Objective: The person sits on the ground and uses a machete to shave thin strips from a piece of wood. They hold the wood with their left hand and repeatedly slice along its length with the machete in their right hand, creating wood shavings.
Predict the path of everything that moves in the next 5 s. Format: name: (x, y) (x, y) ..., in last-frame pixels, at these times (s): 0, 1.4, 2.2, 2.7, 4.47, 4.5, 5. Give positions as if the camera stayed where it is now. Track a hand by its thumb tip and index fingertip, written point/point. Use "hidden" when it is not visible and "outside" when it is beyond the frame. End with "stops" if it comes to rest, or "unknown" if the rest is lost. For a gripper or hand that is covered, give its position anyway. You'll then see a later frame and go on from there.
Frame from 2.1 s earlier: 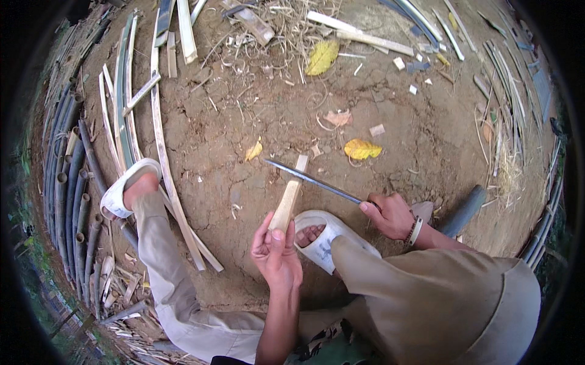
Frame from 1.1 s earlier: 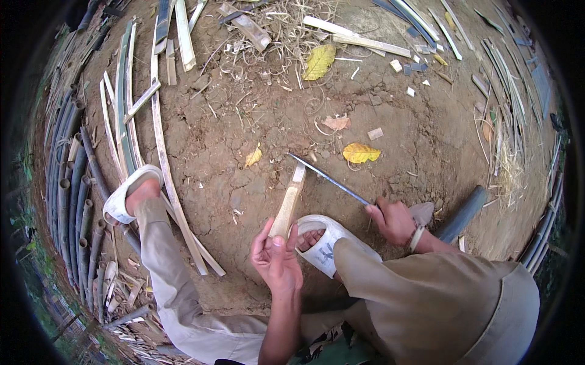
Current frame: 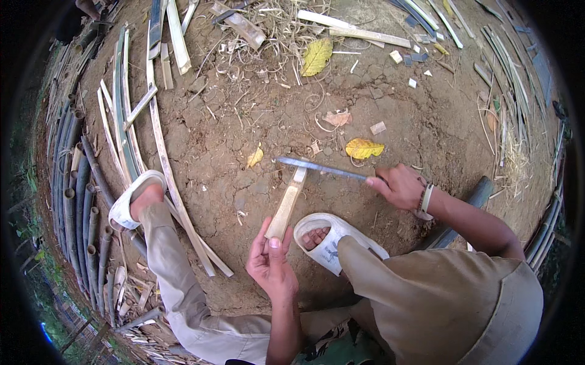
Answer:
machete: (329, 170) (269, 233) (297, 191) (300, 198) (318, 193) (321, 187) (328, 181)
short bamboo strip with a node: (288, 204) (300, 212) (307, 216) (301, 216) (306, 214) (305, 215) (307, 222)
left hand: (274, 239)/(267, 220) (286, 249)/(292, 242) (300, 253)/(299, 237) (290, 252)/(288, 235) (297, 253)/(279, 243) (299, 253)/(280, 243) (303, 258)/(288, 248)
right hand: (368, 182)/(385, 186) (325, 241)/(340, 234) (339, 203)/(359, 202) (349, 210)/(364, 211) (360, 201)/(378, 200) (361, 197)/(379, 196) (368, 184)/(390, 184)

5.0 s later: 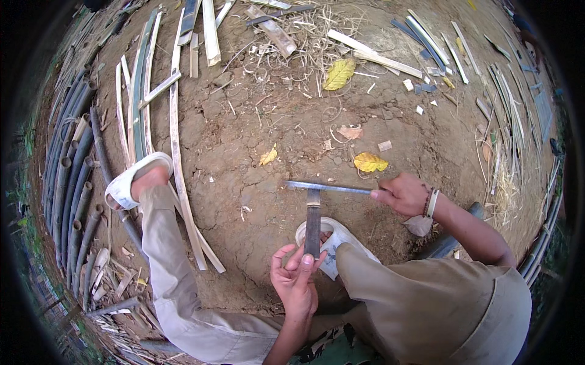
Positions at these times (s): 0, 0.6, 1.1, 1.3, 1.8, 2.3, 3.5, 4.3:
machete: (335, 188) (341, 182) (333, 175) (333, 162) (295, 159) (304, 206) (319, 206) (322, 204)
short bamboo strip with a node: (314, 222) (316, 216) (341, 213) (337, 205) (295, 217) (297, 213) stops
left hand: (307, 256)/(292, 246) (313, 254)/(293, 240) (362, 255)/(338, 237) (315, 244)/(296, 231) (249, 213)/(243, 204) (289, 243)/(289, 248) stops
right hand: (372, 194)/(390, 198) (376, 207)/(387, 220) (350, 236)/(353, 229) (357, 235)/(359, 226) (339, 209)/(345, 199) (349, 226)/(362, 228) (361, 219)/(373, 218) (364, 219)/(377, 217)

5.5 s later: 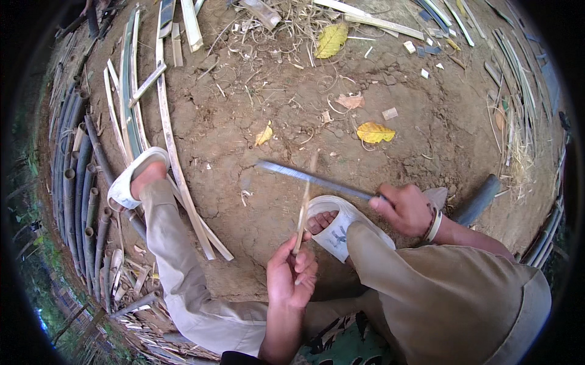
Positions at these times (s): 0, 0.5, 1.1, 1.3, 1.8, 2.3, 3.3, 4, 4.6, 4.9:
machete: (322, 182) (289, 228) (292, 228) (311, 175) (313, 152) (285, 149) (324, 193) (321, 181) (331, 152) (303, 195)
short bamboo strip with a node: (305, 201) (317, 201) (320, 202) (320, 201) (287, 199) (275, 213) (339, 208) (333, 205) (327, 199) (312, 199)
left hand: (288, 238)/(303, 236) (309, 240)/(317, 242) (317, 240)/(323, 239) (314, 240)/(319, 241) (315, 230)/(326, 210) (272, 238)/(274, 197) (329, 234)/(348, 242) (320, 229)/(333, 241) (335, 237)/(339, 234) (318, 232)/(325, 238)
right hand: (372, 203)/(387, 202) (345, 237)/(355, 221) (346, 226)/(361, 213) (354, 189)/(371, 187) (348, 218)/(357, 217) (342, 239)/(344, 215) (367, 211)/(383, 205) (364, 191)/(382, 189) (370, 175)/(386, 181) (353, 214)/(370, 206)

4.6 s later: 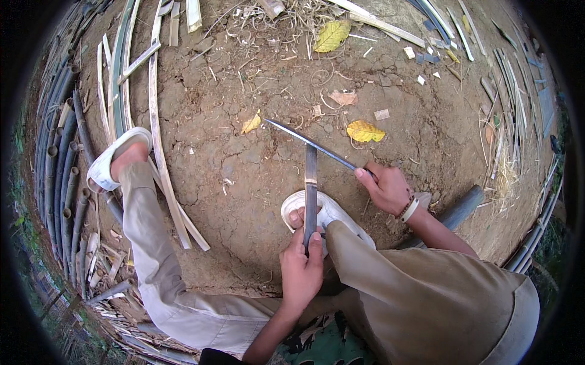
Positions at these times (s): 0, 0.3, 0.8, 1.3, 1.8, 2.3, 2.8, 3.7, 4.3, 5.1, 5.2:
machete: (318, 147) (287, 189) (270, 219) (271, 217) (276, 202) (287, 170) (284, 175) (310, 168) (301, 168) (317, 156) (316, 156)
short bamboo strip with a node: (311, 194) (296, 193) (302, 201) (304, 201) (304, 202) (303, 202) (300, 201) (304, 198) (307, 198) (306, 205) (305, 205)
left hand: (317, 234)/(321, 231) (300, 227)/(307, 234) (299, 233)/(302, 237) (304, 229)/(305, 235) (305, 230)/(304, 237) (305, 228)/(305, 237) (301, 228)/(300, 238) (308, 235)/(301, 230) (310, 234)/(307, 230) (308, 253)/(305, 230) (307, 253)/(301, 230)
right hand: (356, 174)/(371, 182) (336, 211)/(354, 205) (326, 227)/(338, 215) (326, 227)/(345, 215) (328, 214)/(348, 205) (331, 184)/(350, 186) (330, 188)/(349, 187) (353, 190)/(370, 197) (348, 185)/(365, 190) (355, 183)/(367, 195) (354, 183)/(367, 194)

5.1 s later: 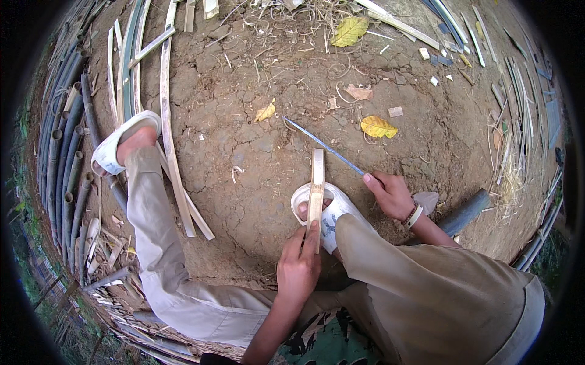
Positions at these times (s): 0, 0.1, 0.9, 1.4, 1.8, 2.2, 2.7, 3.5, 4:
machete: (329, 149) (328, 149) (335, 147) (338, 148) (313, 130) (320, 108) (316, 115) (295, 208) (294, 213)
short bamboo strip with a node: (316, 196) (315, 196) (312, 196) (315, 196) (283, 200) (290, 202) (317, 193) (337, 194) (335, 196)
left hand: (316, 245)/(315, 222) (314, 246)/(311, 221) (321, 248)/(295, 230) (314, 234)/(300, 223) (327, 205)/(321, 196) (250, 214)/(262, 206) (304, 226)/(311, 227) (340, 220)/(338, 213) (338, 220)/(336, 210)
right hand: (365, 178)/(376, 190) (365, 177)/(376, 190) (371, 167)/(372, 193) (365, 186)/(368, 193) (340, 216)/(342, 187) (350, 195)/(354, 175) (356, 167)/(365, 157) (352, 221)/(359, 208) (350, 221)/(356, 209)

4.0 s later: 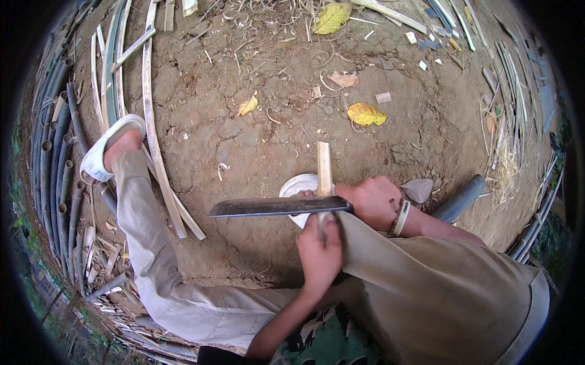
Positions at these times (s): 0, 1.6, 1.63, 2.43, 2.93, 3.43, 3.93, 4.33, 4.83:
machete: (283, 206) (287, 185) (286, 188) (286, 187) (288, 170) (294, 158) (296, 158) (305, 147) outside
short bamboo strip with a node: (324, 187) (325, 187) (325, 187) (324, 186) (322, 186) (322, 186) (323, 186) (318, 183) (304, 67)
left hand: (329, 212)/(326, 201) (333, 212)/(333, 209) (332, 213)/(331, 210) (330, 210)/(331, 209) (331, 209)/(330, 207) (329, 209)/(327, 207) (327, 209)/(322, 201) (319, 213)/(317, 206) (301, 93)/(306, 103)
right hand: (342, 212)/(347, 199) (345, 195)/(349, 184) (345, 199)/(349, 187) (349, 192)/(347, 183) (349, 179)/(348, 170) (355, 172)/(351, 165) (360, 167)/(354, 161) (363, 163)/(358, 152) (412, 43)/(416, 42)

